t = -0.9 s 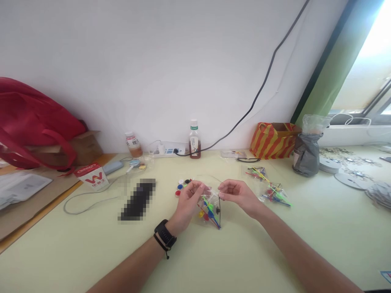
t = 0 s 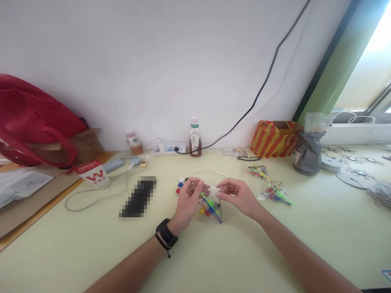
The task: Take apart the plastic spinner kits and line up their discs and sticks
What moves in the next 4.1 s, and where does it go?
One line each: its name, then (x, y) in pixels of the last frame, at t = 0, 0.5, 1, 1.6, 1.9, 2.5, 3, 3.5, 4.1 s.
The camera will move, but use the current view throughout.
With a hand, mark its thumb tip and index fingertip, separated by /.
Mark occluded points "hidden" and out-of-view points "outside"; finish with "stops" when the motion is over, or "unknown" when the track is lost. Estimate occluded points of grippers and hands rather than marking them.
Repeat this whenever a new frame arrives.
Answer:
clear bag of colorful spinner parts: (211, 207) (211, 206) (210, 203) (221, 211) (221, 205) (211, 197) stops
left hand: (204, 182)/(202, 186) (208, 185)/(204, 188) (208, 187)/(206, 188) (213, 199)/(214, 200) (229, 222)/(225, 197) (214, 202)/(214, 197) stops
right hand: (217, 194)/(218, 189) (226, 182)/(220, 180) (214, 179)/(222, 186) (229, 202)/(226, 199) (235, 189)/(228, 193) (235, 186)/(225, 185) (234, 186)/(227, 187) (226, 181)/(225, 179) (217, 183)/(216, 184)

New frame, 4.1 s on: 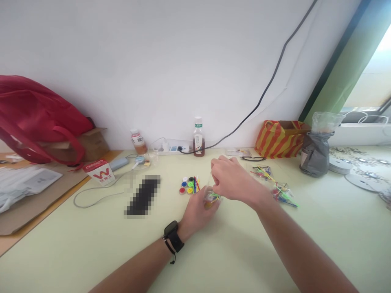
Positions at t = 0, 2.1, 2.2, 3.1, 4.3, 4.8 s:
clear bag of colorful spinner parts: (212, 197) (214, 199) (212, 199) (214, 208) stops
left hand: (219, 201)/(218, 196) (207, 187)/(218, 185) (205, 185)/(218, 184) (206, 182)/(207, 181) (203, 182)/(206, 183) (212, 189)/(211, 186)

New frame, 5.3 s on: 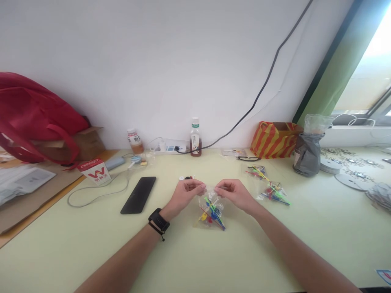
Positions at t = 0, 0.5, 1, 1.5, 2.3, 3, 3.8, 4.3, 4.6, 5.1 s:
clear bag of colorful spinner parts: (211, 210) (210, 213) (210, 209) (209, 204) (209, 203) (209, 201) (211, 203) (210, 207) (212, 204) (210, 209)
right hand: (214, 190)/(216, 194) (212, 193)/(213, 195) (215, 190)/(213, 189) (216, 188)/(213, 185) (217, 186)/(217, 184) (219, 186)/(214, 185) (217, 186)/(217, 193) (215, 190)/(214, 194) (219, 188)/(213, 185) (214, 194)/(213, 196)

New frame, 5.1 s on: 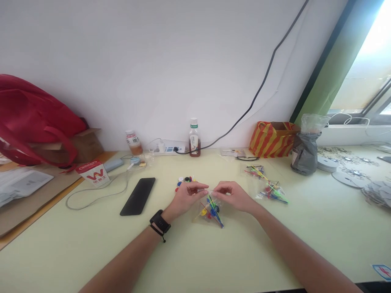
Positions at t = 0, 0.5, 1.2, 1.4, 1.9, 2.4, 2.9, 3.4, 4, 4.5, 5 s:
clear bag of colorful spinner parts: (210, 209) (212, 209) (229, 173) (237, 169) stops
green plastic disc: hidden hidden (186, 184) (189, 185) (196, 187) (204, 189) (203, 189) (202, 186) (210, 204) (205, 194) (205, 192)
green plastic stick: hidden hidden (189, 191) (189, 191) (198, 193) (208, 195) (211, 194) (211, 194) (215, 186) (217, 183) (219, 179)
group of colored plastic discs: (183, 181) (183, 181) (183, 181) (183, 183) (191, 186) (200, 189) (201, 186) (199, 178) stops
bunch of colored plastic sticks: hidden hidden (192, 188) (192, 188) (199, 190) (212, 192) (214, 191) (214, 192) (218, 187) (213, 181) (213, 181)
left hand: (208, 193)/(209, 188) (207, 193)/(203, 195) (180, 170)/(180, 170) (191, 182)/(189, 174) (200, 188)/(203, 178) (197, 196)/(206, 186) (206, 197)/(207, 189) (203, 190)/(204, 186) (212, 207)/(215, 205) (207, 198)/(210, 194) (210, 199)/(208, 192)
right hand: (213, 194)/(212, 196) (219, 193)/(220, 196) (226, 182)/(223, 185) (220, 189)/(216, 185) (223, 188)/(220, 175) (217, 195)/(210, 190) (215, 192)/(208, 189) (216, 189)/(212, 191) (219, 182)/(216, 184) (219, 189)/(221, 195) (218, 183)/(217, 185)

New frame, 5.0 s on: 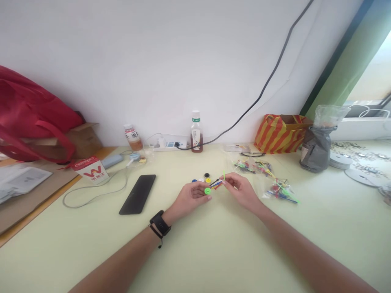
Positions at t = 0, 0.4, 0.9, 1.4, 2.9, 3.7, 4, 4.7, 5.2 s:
green plastic stick: (224, 177) (225, 181) (215, 191) (214, 192) (204, 198) stops
right hand: (222, 182)/(220, 183) (220, 183)/(218, 186) (215, 192)/(211, 191) (214, 193)/(212, 194) (215, 193)/(216, 197) (216, 195)/(218, 199) stops

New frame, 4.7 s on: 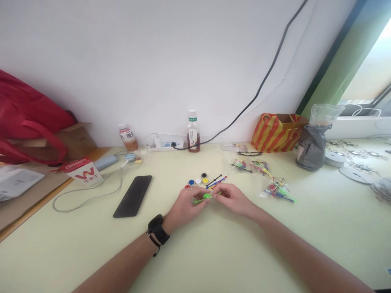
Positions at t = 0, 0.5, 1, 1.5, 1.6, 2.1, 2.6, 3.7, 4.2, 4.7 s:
green plastic disc: (207, 196) (207, 196) (207, 197) (208, 200) (209, 198) (202, 190) (205, 190) (210, 191) (210, 194) (235, 187)
green plastic stick: (202, 199) (201, 200) (202, 200) (214, 196) (214, 194) (197, 192) (203, 187) (211, 199) (212, 189) (235, 183)
left hand: (210, 200)/(213, 195) (210, 200)/(213, 195) (210, 200)/(213, 194) (210, 204)/(212, 202) (211, 203)/(213, 199) (209, 195)/(210, 188) (210, 197)/(205, 187) (209, 197)/(206, 190) (212, 200)/(209, 193) (202, 195)/(207, 192)
right hand: (212, 196)/(215, 200) (212, 196)/(215, 200) (213, 196)/(211, 197) (212, 196)/(212, 195) (213, 194)/(212, 192) (218, 185)/(216, 175) (210, 196)/(212, 200) (213, 189)/(218, 197) (211, 196)/(213, 197) (240, 188)/(242, 188)

